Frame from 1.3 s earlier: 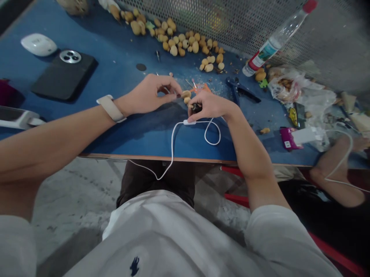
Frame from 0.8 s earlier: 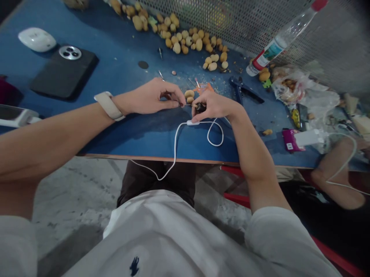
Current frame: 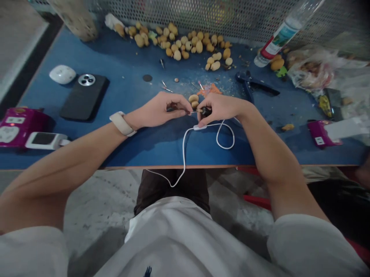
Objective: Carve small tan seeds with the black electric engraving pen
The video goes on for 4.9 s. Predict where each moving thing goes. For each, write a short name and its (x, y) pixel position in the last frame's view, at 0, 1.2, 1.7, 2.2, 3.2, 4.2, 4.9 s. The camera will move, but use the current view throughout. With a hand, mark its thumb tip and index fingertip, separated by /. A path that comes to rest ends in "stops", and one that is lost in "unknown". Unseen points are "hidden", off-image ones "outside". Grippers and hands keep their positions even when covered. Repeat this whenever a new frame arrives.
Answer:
black electric engraving pen: (206, 112) (205, 111) (205, 109) (205, 109) (205, 107) (203, 97) (202, 97)
small tan seed: (195, 105) (195, 105) (195, 105) (193, 104) (189, 103) (182, 96) (183, 97)
left hand: (191, 115)/(188, 113) (188, 113)/(186, 112) (193, 116)/(189, 115) (197, 111)/(192, 109) (193, 103)/(190, 105) (184, 100)/(185, 95) (186, 99)/(188, 98)

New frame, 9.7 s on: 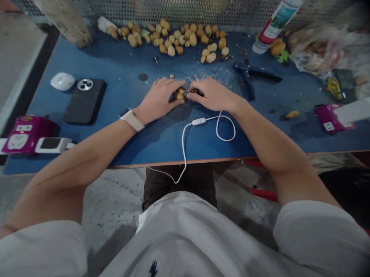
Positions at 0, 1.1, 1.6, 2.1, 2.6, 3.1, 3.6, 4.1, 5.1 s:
left hand: (184, 97)/(188, 83) (184, 98)/(183, 92) (183, 98)/(184, 90) (182, 97)/(184, 90) (183, 95)/(185, 89) (180, 98)/(187, 91) (183, 91)/(187, 86) (182, 94)/(185, 85) (180, 96)/(183, 85)

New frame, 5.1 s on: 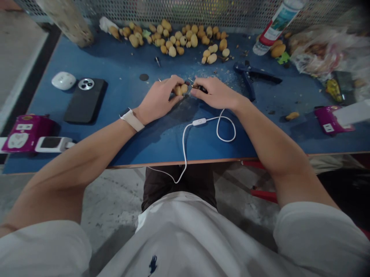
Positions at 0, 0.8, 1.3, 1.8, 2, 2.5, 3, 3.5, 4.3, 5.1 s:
right hand: (186, 91)/(194, 95) (185, 92)/(195, 96) (183, 94)/(195, 96) (183, 96)/(195, 97) (183, 95)/(194, 98) (183, 98)/(193, 98) (184, 99)/(192, 98) (185, 99)/(192, 98) (184, 101)/(191, 98) (185, 104)/(191, 100)

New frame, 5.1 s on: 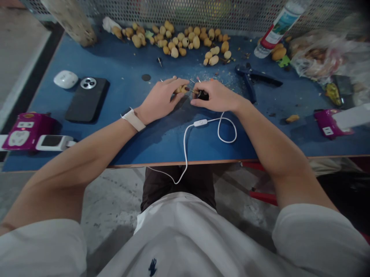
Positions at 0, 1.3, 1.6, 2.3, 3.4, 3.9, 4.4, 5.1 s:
small tan seed: (180, 89) (180, 88) (181, 90) (185, 98) stops
left hand: (183, 94)/(191, 86) (185, 91)/(186, 85) (183, 93)/(186, 86) (194, 93)/(186, 90) (186, 92)/(188, 88) stops

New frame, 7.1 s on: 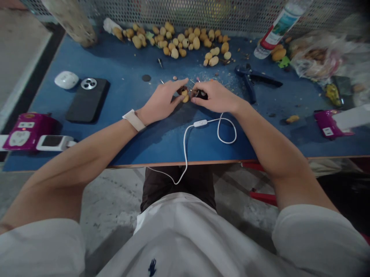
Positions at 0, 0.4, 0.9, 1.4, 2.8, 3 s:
small tan seed: (186, 98) (185, 98) (185, 98) (185, 97) (182, 87) (180, 86)
left hand: (184, 95)/(189, 82) (183, 95)/(189, 81) (185, 93)/(189, 82) (187, 93)/(190, 82) (187, 84)/(189, 79) (185, 87)/(186, 84)

